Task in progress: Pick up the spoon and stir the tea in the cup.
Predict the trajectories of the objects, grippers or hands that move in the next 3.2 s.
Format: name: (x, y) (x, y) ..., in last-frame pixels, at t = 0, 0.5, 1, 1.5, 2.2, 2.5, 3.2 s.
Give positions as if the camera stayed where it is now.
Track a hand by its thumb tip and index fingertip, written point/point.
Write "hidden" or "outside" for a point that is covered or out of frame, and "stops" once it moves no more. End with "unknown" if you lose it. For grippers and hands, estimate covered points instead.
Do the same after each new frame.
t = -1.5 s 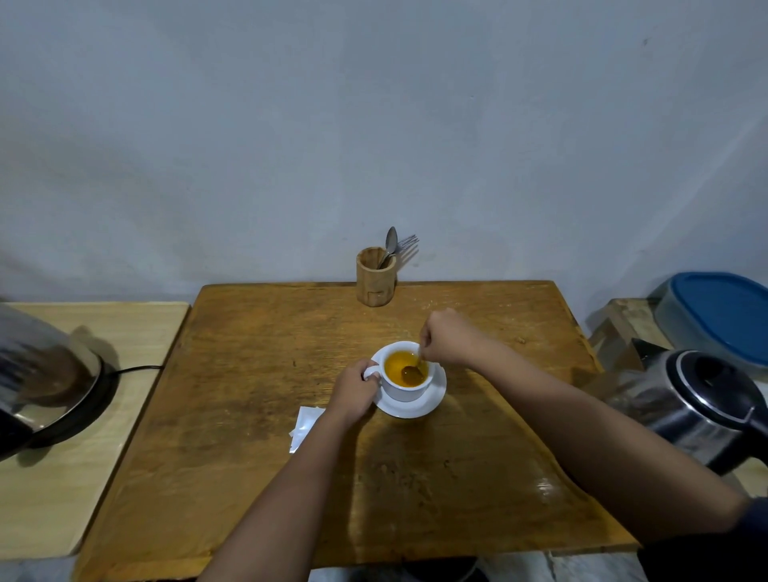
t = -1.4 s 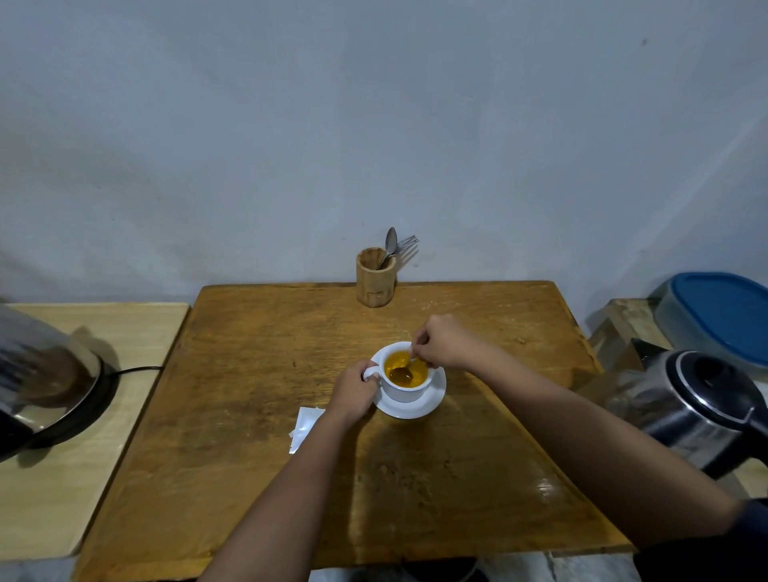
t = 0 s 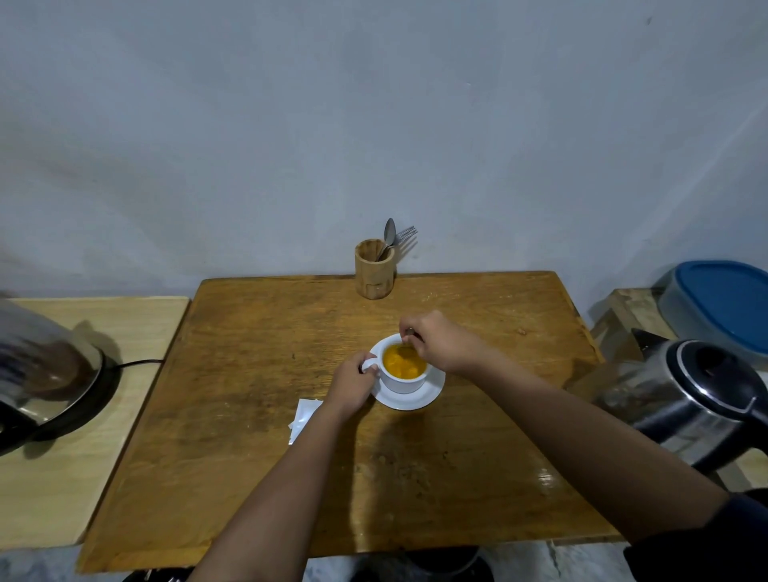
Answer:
metal spoon: (410, 347) (407, 343) (414, 351) (416, 341) (440, 318) (463, 322) (467, 386)
right hand: (405, 335)/(401, 340) (407, 328)/(405, 334) (409, 335)/(409, 339) (411, 331)/(411, 333) (461, 298)/(457, 300) (498, 330)/(496, 327) (474, 410)/(478, 406)

